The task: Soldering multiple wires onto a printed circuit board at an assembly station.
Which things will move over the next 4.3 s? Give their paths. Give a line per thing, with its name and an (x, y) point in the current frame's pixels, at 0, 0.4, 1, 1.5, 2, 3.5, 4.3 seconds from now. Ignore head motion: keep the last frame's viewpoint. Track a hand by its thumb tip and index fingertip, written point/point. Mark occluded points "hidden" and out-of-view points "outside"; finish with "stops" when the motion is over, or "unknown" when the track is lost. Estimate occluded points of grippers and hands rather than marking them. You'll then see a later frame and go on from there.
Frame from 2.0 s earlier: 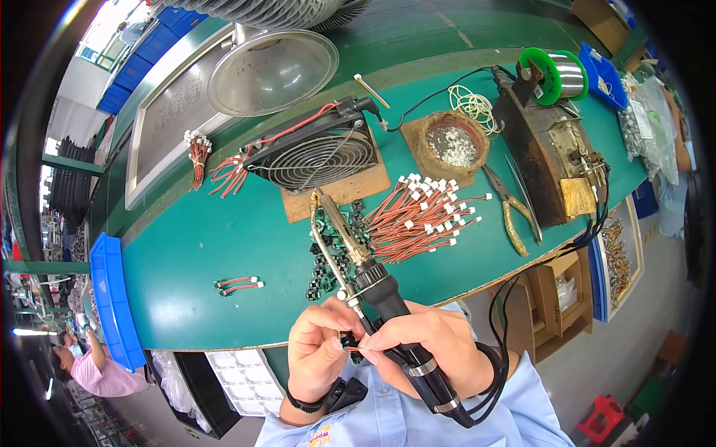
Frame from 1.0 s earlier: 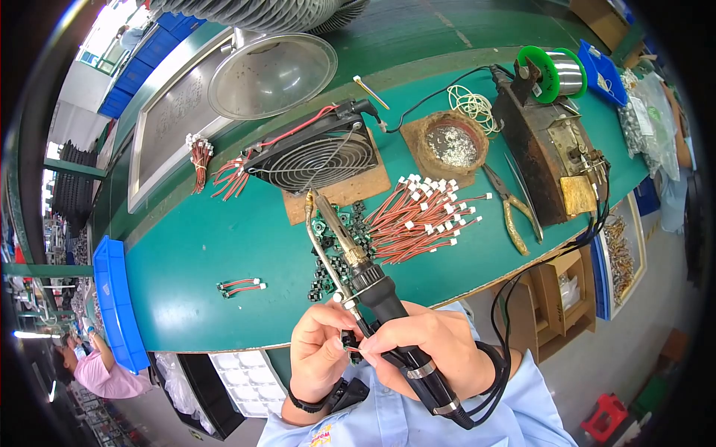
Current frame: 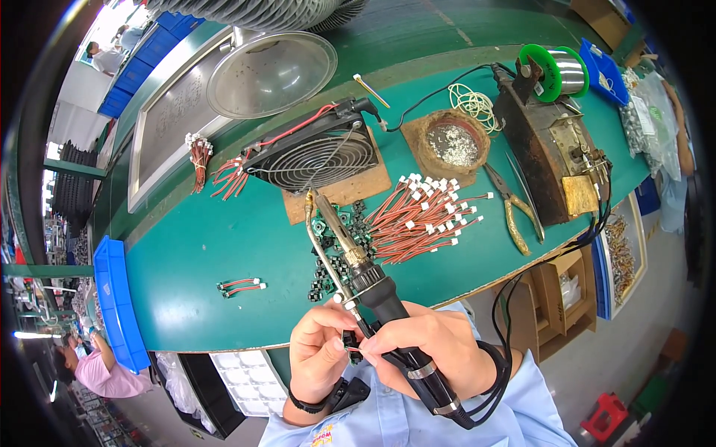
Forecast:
black soldering iron with solder feed tube: (383, 302) (382, 304) (383, 304) (383, 305) (384, 308) (469, 279) (424, 336)
small green circuit board: (352, 345) (352, 345) (353, 344) (357, 346) (362, 349) (348, 325) (338, 292)
red-black wire with white plug: (354, 349) (354, 350) (354, 349) (359, 350) (365, 354) (385, 300) (358, 262)
left hand: (338, 345)/(345, 326) (337, 345)/(344, 326) (339, 342)/(345, 323) (341, 345)/(347, 326) (346, 350)/(355, 329) (340, 322)/(333, 312) (339, 294)/(326, 289)
right hand: (372, 358)/(372, 340) (376, 359)/(371, 339) (374, 357)/(375, 340) (381, 357)/(376, 343) (387, 359)/(378, 349) (426, 335)/(459, 290) (426, 366)/(425, 347)

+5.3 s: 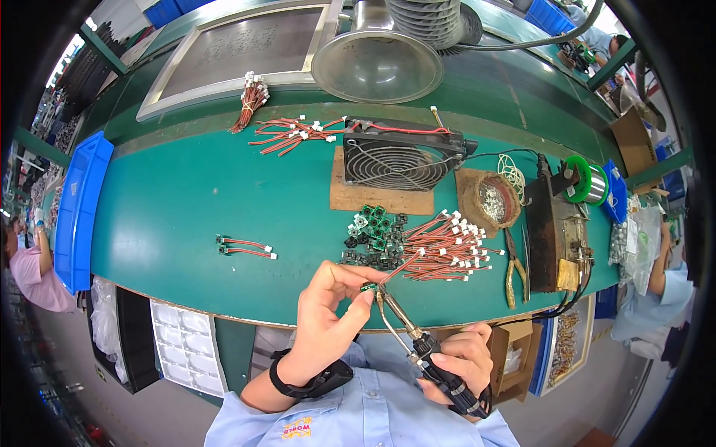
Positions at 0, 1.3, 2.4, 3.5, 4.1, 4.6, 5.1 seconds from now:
black soldering iron with solder feed tube: (428, 351) (501, 291) (463, 299) (381, 292) (454, 303) (445, 285) (447, 286)
small green circuit board: (370, 289) (358, 293) hidden (356, 327) (389, 328) (378, 303) (375, 303)
red-black wire with white plug: (401, 267) (393, 271) hidden hidden hidden (403, 283) (406, 295)
red-black wire with white plug: hidden hidden hidden hidden (412, 315) (401, 313) (397, 314)
left hand: (370, 293)/(361, 285) (351, 289)/(347, 287) (311, 316)/(306, 311) (348, 327)/(353, 314) (385, 328)/(392, 315) (370, 309)/(370, 288) (370, 305)/(371, 286)
right hand: (417, 377)/(432, 357) (481, 289)/(500, 269) (454, 289)/(462, 277) (379, 328)/(367, 310) (420, 323)/(426, 312) (403, 317)/(439, 292) (402, 317)/(439, 295)

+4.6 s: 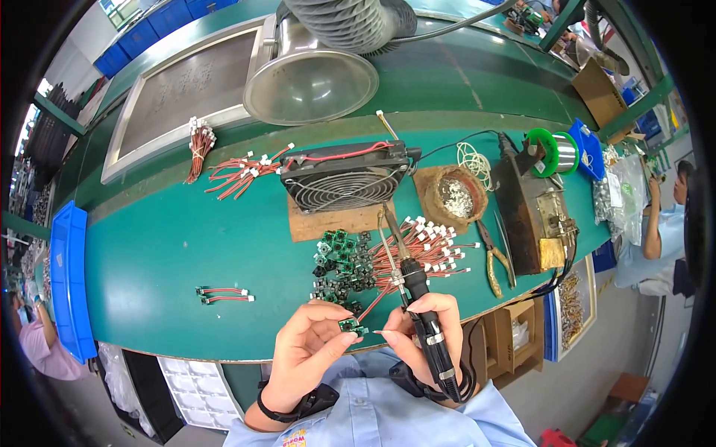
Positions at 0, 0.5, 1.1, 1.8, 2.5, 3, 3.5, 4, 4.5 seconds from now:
black soldering iron with solder feed tube: (418, 295) (420, 296) (401, 299) (390, 308) stops
red-black wire with white plug: (375, 303) (379, 314) (372, 318) (367, 330) (365, 331) stops
red-black wire with white plug: (379, 332) (375, 333) (363, 339) (357, 351) stops
left hand: (347, 334)/(343, 314) (346, 331)/(344, 312) (338, 322)/(355, 310) (337, 331)/(353, 324) (338, 329)/(351, 321) (336, 331)/(350, 321) stops
right hand: (384, 333)/(412, 305) (382, 335)/(413, 308) (368, 340)/(396, 308) (360, 356)/(387, 324) stops

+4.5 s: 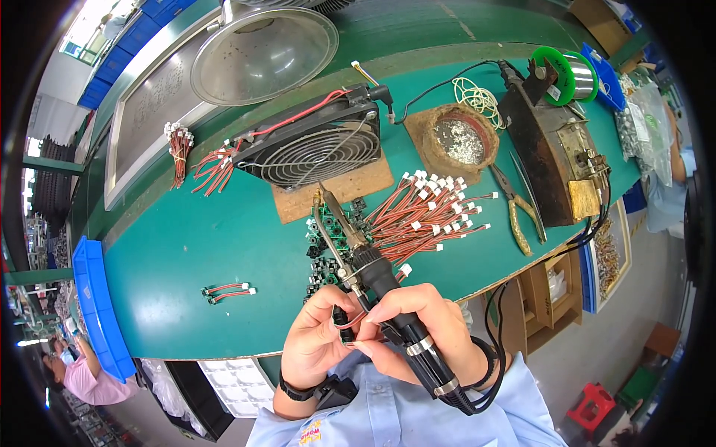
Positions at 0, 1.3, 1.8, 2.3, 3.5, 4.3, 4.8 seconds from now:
black soldering iron with solder feed tube: (386, 288) (381, 292) (381, 289) (379, 291) (423, 325) (411, 338) (413, 337)
small green circuit board: (343, 324) (343, 327) (342, 327) (340, 328) (305, 284) (310, 284) (312, 284)
red-black wire with white plug: (362, 314) (360, 317) (359, 317) (358, 320) hidden hidden (301, 254)
red-black wire with white plug: (352, 342) (352, 344) (352, 344) (350, 346) (342, 261) (342, 257) (342, 255)
left hand: (329, 320)/(345, 305) (328, 322)/(344, 304) (326, 323)/(344, 304) (325, 325)/(345, 314) (305, 286)/(303, 278) unknown
right hand: (358, 345)/(379, 312) (360, 347)/(376, 309) (360, 347)/(374, 307) (357, 348)/(371, 309) (414, 366)/(433, 326) (407, 366)/(413, 345) (410, 366)/(414, 345)

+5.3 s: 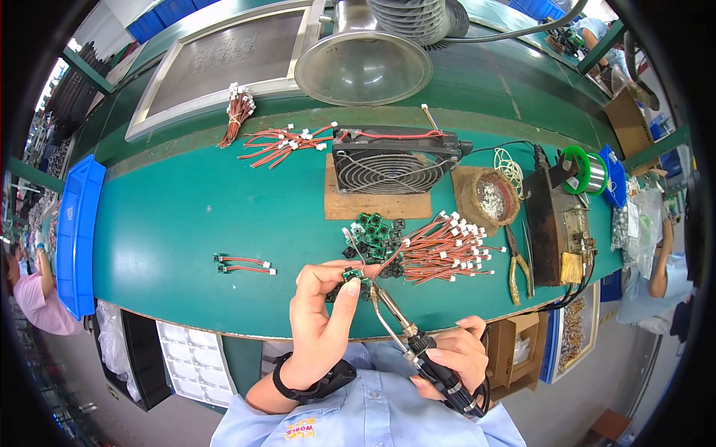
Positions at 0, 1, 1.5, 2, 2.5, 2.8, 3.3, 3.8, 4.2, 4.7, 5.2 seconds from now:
black soldering iron with solder feed tube: (423, 348) (421, 350) (501, 306) (488, 288) (450, 272) (502, 281) (475, 292) (447, 303) (436, 307) (427, 320) (424, 321)
small green circuit board: (358, 278) (354, 276) (352, 277) (268, 291) (231, 269) stops
red-black wire with white plug: (356, 249) (356, 250) (365, 256) (291, 270) (243, 245) stops
red-black wire with white plug: (389, 260) (391, 259) (395, 269) (310, 288) (260, 260) stops
small green circuit board: hidden hidden hidden hidden hidden hidden (381, 316) (377, 336) (380, 348) (372, 364) (368, 363)
red-black wire with white plug: hidden hidden hidden hidden hidden (449, 287) (436, 314) (399, 339) (397, 348) (411, 370) (411, 369)
left hand: (354, 284)/(349, 278) (350, 281)/(347, 278) (345, 277)/(351, 277) (257, 289)/(265, 280) (260, 288)/(245, 272) (376, 307)/(378, 292) (375, 316)/(378, 302) (368, 339)/(374, 320) (368, 335)/(375, 327) (360, 348)/(376, 349) (356, 348)/(372, 347)
right hand: (408, 373)/(427, 352) (406, 376)/(424, 355) (462, 335)/(487, 310) (463, 293)/(476, 283) (438, 289)/(439, 277) (454, 288)/(485, 285) (432, 321)/(470, 290) (405, 344)/(442, 304) (398, 355)/(433, 315) (389, 370)/(422, 331) (385, 370)/(420, 332)

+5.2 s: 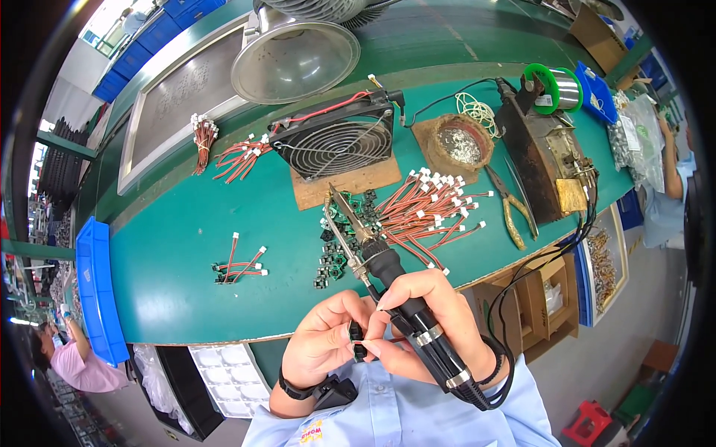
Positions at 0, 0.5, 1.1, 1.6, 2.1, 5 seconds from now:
black soldering iron with solder feed tube: (397, 285) (395, 282) (396, 283) (412, 271) (435, 290) (500, 257)
small green circuit board: (357, 341) (357, 340) (359, 342) (365, 336) (337, 278) (319, 279)
red-black wire with white plug: (394, 340) (393, 337) (393, 338) (380, 331) (363, 253) (354, 249)
left hand: (338, 326)/(360, 323) (337, 325)/(359, 323) (342, 331)/(360, 327) (350, 328)/(353, 323) (331, 278)/(328, 277) (311, 280)/(315, 280)
right hand: (371, 345)/(389, 297) (371, 349)/(382, 296) (369, 344)/(385, 294) (383, 327)/(396, 282) (430, 346)/(471, 286) (477, 282)/(510, 246)

